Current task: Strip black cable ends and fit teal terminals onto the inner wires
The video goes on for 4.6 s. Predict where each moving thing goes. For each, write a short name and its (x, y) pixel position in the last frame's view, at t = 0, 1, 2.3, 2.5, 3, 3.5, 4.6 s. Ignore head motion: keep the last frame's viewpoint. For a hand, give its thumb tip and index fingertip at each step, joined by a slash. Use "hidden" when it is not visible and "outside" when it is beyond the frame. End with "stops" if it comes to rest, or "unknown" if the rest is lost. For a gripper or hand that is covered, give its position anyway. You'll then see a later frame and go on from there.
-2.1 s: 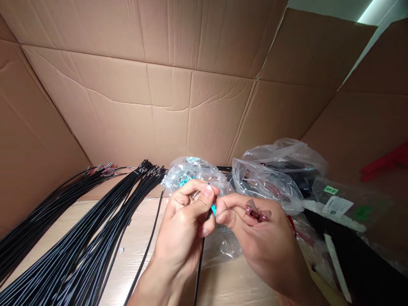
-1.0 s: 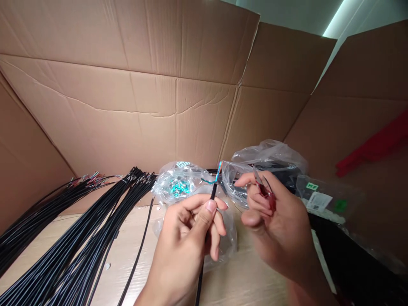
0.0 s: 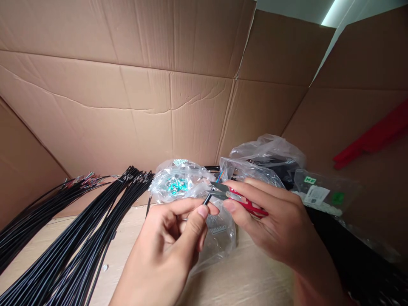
black cable with stripped end: (205, 203) (197, 198) (186, 198) (182, 195) (173, 192) (163, 196) (131, 190)
red-handled thread snips: (239, 200) (227, 194) (218, 193) (211, 190) (189, 183) hidden (229, 206)
left hand: (214, 209)/(205, 206) (208, 214)/(198, 201) (195, 201)/(194, 204) (188, 197)/(188, 212) (174, 192)/(180, 199) (172, 192)/(171, 201) (143, 185)/(143, 202)
right hand: (228, 199)/(222, 187) (217, 194)/(215, 200) (208, 193)/(207, 199) (201, 190)/(205, 203) (183, 185)/(193, 195) (188, 179)/(193, 190) (219, 210)/(224, 216)

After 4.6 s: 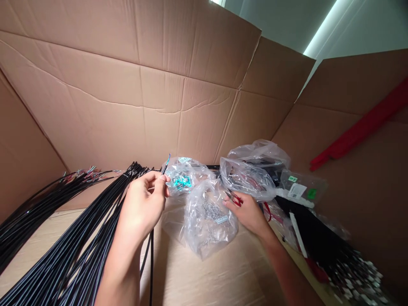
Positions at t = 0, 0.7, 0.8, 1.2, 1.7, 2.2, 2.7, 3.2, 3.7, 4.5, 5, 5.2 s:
black cable with stripped end: (158, 180) (157, 177) (160, 177) (172, 177) (188, 183) (219, 191) (221, 189) (227, 190) (217, 190) (221, 187) (226, 186) (228, 187)
red-handled thread snips: (233, 198) (223, 206) (218, 211) (212, 214) (245, 190) (253, 183) (264, 183) (262, 181) (267, 188) (269, 185) (265, 182) (269, 182)
left hand: (169, 176)/(168, 191) (167, 175)/(166, 189) (169, 175)/(169, 190) (181, 177)/(179, 197) (200, 176)/(200, 192) (225, 189)/(224, 199) (233, 190)/(230, 204) (236, 190)/(232, 205) (225, 191)/(224, 197) (223, 188)/(230, 192) (231, 188)/(236, 193) (234, 189)/(239, 194)
right hand: (225, 201)/(229, 207) (218, 206)/(212, 209) (219, 215)/(210, 213) (214, 219)/(209, 218) (225, 181)/(222, 188) (225, 176)/(224, 181) (236, 173)/(233, 181) (233, 171)/(234, 176) (235, 175)/(236, 181) (237, 174)/(237, 175) (238, 174)/(239, 181) (238, 169)/(239, 171)

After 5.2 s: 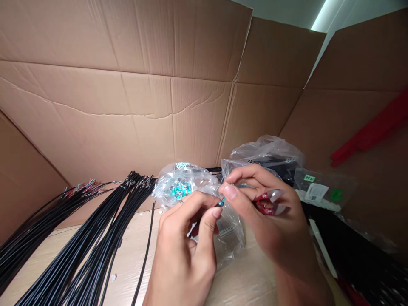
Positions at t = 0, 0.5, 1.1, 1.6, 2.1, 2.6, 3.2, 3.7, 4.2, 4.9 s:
black cable with stripped end: (215, 208) (216, 211) (216, 209) (217, 211) (217, 214) (208, 207) (205, 217) (202, 216) (207, 231) (201, 247)
red-handled thread snips: (266, 202) (268, 201) (267, 197) (267, 195) (256, 190) (252, 190) (244, 202) (252, 197) (263, 204) (259, 205)
left hand: (223, 210)/(230, 216) (224, 209)/(226, 218) (224, 205)/(223, 212) (225, 209)/(227, 218) (230, 211)/(224, 219) (216, 204)/(211, 191) (217, 203)/(214, 200) (213, 196)/(213, 207) (220, 204)/(220, 221) (227, 215)/(219, 236)
right hand: (226, 185)/(228, 187) (226, 188)/(219, 193) (229, 184)/(222, 195) (231, 186)/(229, 194) (228, 184)/(224, 194) (217, 179)/(213, 191) (218, 181)/(218, 194) (221, 184)/(219, 190) (224, 201)/(222, 207) (225, 212)/(225, 216)

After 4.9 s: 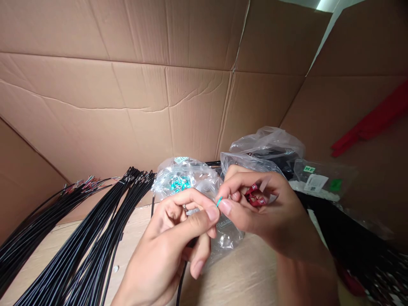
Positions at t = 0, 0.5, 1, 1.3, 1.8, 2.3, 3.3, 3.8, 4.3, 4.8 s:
black cable with stripped end: (195, 238) (203, 225) (201, 223) (191, 228) (205, 206) (206, 197) (203, 198) (202, 203) (203, 218) (208, 208)
red-handled thread snips: (256, 196) (257, 197) (263, 193) (261, 197) (270, 200) (270, 201) (283, 202) (278, 202) (267, 195) (281, 194)
left hand: (222, 206)/(214, 227) (215, 205)/(213, 218) (216, 205)/(216, 221) (231, 209)/(222, 221) (221, 204)/(233, 209) (211, 215)/(226, 209) (210, 213)/(214, 203) (210, 202)/(220, 203) (232, 211)/(224, 205) (219, 204)/(223, 210)
right hand: (220, 204)/(220, 208) (223, 203)/(221, 211) (222, 198)/(219, 211) (220, 198)/(221, 208) (225, 195)/(221, 204) (224, 193)/(220, 203) (225, 196)/(222, 209) (222, 194)/(218, 204) (227, 191)/(224, 204) (237, 186)/(234, 197)

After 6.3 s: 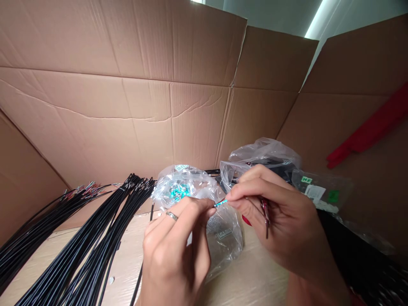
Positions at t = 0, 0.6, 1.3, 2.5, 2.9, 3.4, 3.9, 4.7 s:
black cable with stripped end: (208, 210) (195, 209) (198, 207) (186, 229) (192, 226) (200, 218) (198, 215) (200, 229)
red-handled thread snips: (264, 212) (259, 213) (252, 209) (233, 224) (237, 218) (253, 216) (254, 214) (247, 227)
left hand: (205, 216)/(217, 215) (210, 201)/(209, 216) (210, 198)/(212, 215) (183, 195)/(184, 209) (190, 196)/(193, 193) (215, 207)/(214, 218) (212, 207)/(211, 214) (207, 214)/(214, 220)
right hand: (236, 197)/(229, 205) (227, 197)/(222, 200) (218, 192)/(218, 200) (197, 216)/(203, 231) (203, 201)/(211, 219) (215, 200)/(220, 217) (218, 197)/(220, 209) (214, 206)/(214, 212)

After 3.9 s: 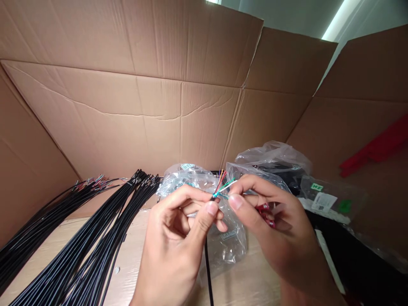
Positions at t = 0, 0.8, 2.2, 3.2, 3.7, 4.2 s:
black cable with stripped end: (209, 211) (211, 225) (188, 239) (201, 236) (206, 239) (211, 239)
red-handled thread snips: (268, 214) (259, 226) (227, 248) (235, 232) (234, 227) (246, 236)
left hand: (224, 204)/(222, 212) (219, 211)/(225, 217) (198, 212)/(193, 219) (200, 196)/(196, 205) (208, 199)/(201, 207) (206, 189)/(207, 206)
right hand: (229, 196)/(231, 207) (225, 204)/(226, 209) (197, 222)/(196, 237) (204, 212)/(202, 220) (210, 208)/(211, 228) (215, 203)/(217, 227)

